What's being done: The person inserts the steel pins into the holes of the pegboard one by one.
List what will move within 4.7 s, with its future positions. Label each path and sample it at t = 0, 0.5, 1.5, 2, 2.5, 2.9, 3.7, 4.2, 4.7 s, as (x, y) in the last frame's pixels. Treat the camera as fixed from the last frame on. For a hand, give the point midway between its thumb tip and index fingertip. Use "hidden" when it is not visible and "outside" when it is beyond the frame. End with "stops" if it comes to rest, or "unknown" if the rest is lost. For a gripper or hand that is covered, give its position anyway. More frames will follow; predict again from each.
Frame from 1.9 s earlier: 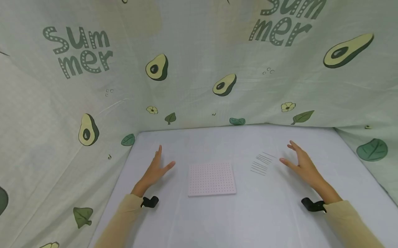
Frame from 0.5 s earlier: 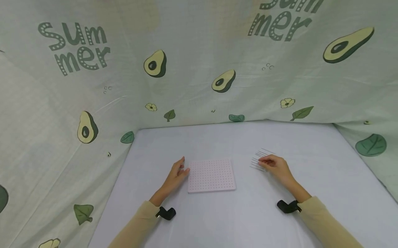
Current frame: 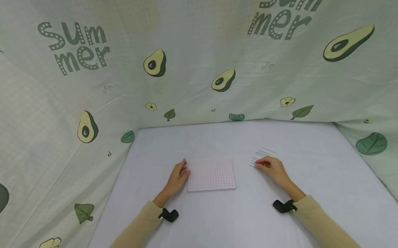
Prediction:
thin steel pin: (254, 167) (254, 167) (253, 168) (253, 168) (254, 164) (249, 163) (230, 164) (213, 166) (202, 167)
right hand: (259, 166) (258, 168) (259, 170) (258, 170) (258, 164) (252, 162) (231, 163) (214, 165) (202, 165)

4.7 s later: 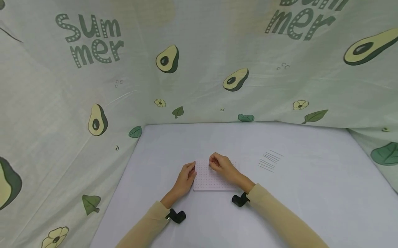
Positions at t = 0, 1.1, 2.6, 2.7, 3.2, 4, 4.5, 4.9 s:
right hand: (210, 165) (203, 166) (220, 160) (223, 159) (238, 156) (265, 159) (272, 164) (270, 167)

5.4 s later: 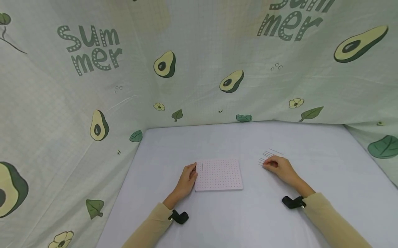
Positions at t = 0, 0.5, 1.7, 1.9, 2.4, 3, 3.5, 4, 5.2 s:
thin steel pin: (262, 166) (263, 167) (263, 164) (263, 162) (252, 161) (230, 161) (217, 164) (209, 166) (205, 167)
right hand: (267, 167) (268, 168) (268, 164) (267, 161) (254, 157) (231, 159) (218, 162) (210, 164) (206, 167)

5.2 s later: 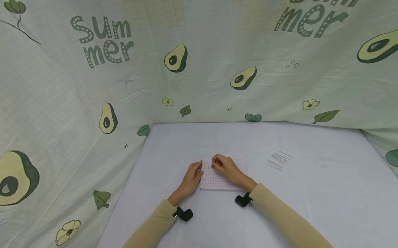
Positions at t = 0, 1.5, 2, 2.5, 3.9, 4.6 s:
right hand: (213, 166) (214, 166) (222, 163) (236, 158) (274, 161) (279, 166)

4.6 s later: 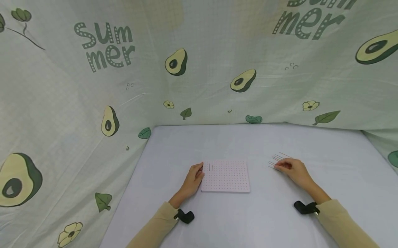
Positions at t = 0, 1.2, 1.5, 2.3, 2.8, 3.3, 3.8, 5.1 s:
thin steel pin: (274, 168) (273, 169) (273, 168) (273, 169) (274, 166) (270, 161) (259, 162) (231, 163)
right hand: (279, 168) (278, 170) (279, 171) (279, 171) (279, 167) (274, 161) (263, 160) (234, 161)

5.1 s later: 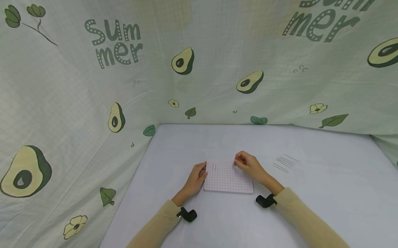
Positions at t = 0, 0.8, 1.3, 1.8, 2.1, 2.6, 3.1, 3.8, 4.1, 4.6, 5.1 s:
thin steel pin: (234, 165) (221, 167) (219, 167) stops
right hand: (238, 163) (223, 166) (221, 167) (220, 168) (219, 169) (220, 170) (228, 167) (255, 163) (266, 163) (277, 164) (283, 167)

